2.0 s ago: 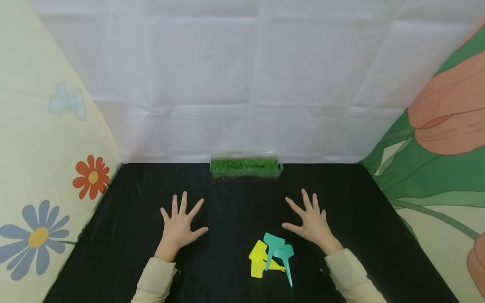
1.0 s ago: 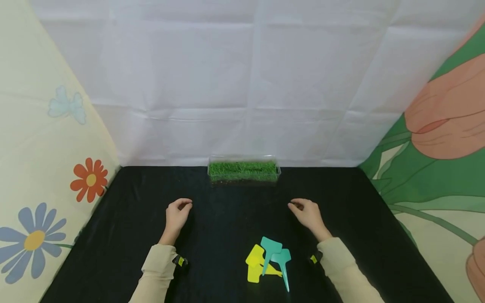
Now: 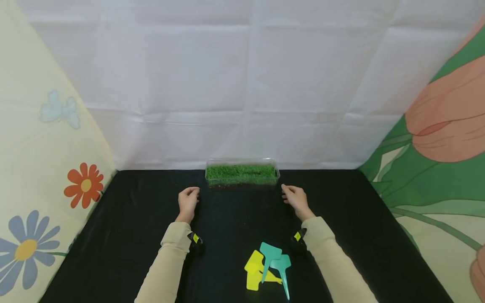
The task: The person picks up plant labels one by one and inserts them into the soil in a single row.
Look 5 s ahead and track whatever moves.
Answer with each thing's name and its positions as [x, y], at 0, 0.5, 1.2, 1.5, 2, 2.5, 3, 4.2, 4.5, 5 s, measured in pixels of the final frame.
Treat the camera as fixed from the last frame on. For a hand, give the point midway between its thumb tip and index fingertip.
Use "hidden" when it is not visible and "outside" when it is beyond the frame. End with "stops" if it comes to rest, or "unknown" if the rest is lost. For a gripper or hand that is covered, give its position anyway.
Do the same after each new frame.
left hand: [208, 189] [211, 178] [217, 178] stops
right hand: [293, 186] [291, 177] [287, 175] [287, 173] [287, 174] [288, 174] [288, 175] [288, 177] stops

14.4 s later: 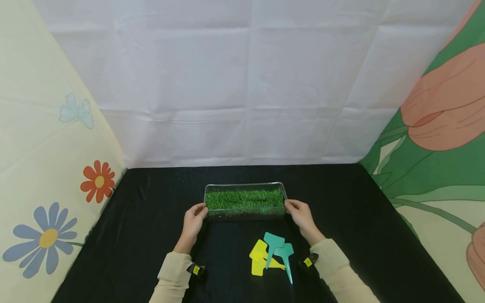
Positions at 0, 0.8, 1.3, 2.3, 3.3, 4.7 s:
left hand: [215, 207] [216, 207] [208, 207] [193, 213] [191, 215] [194, 217]
right hand: [296, 202] [297, 202] [304, 208] [299, 230] [294, 243] [294, 242]

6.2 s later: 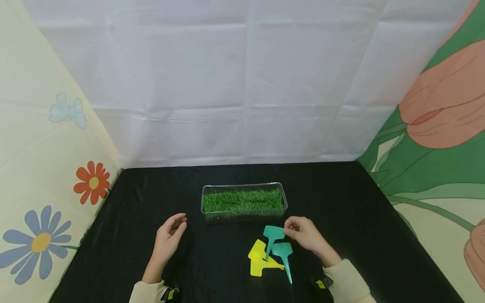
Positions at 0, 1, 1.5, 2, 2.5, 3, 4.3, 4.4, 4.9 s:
teal T-shaped plant label: [273, 236] [266, 226] [262, 223] [257, 224] [255, 223] [252, 222] [237, 209] [233, 206] [223, 194]
left hand: [195, 220] [213, 220] [231, 221] [247, 220] [256, 219] [258, 221] [239, 206] [237, 204] [227, 192]
right hand: [294, 231] [287, 224] [283, 222] [277, 223] [274, 222] [270, 222] [281, 229] [282, 230] [287, 233]

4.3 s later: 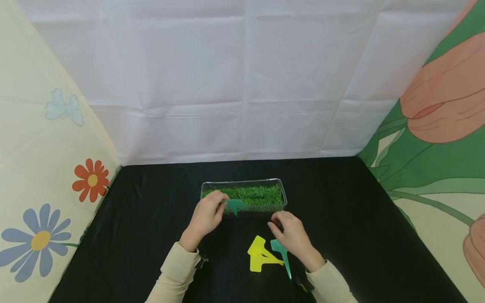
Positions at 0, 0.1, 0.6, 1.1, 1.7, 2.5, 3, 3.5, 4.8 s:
teal T-shaped plant label: [236, 205] [232, 203] [222, 191] [217, 186] [216, 189] [216, 192] stops
left hand: [238, 203] [236, 201] [225, 188] [222, 185] [221, 188] [221, 190] stops
right hand: [280, 225] [281, 226] [286, 230] [288, 231] [292, 232] stops

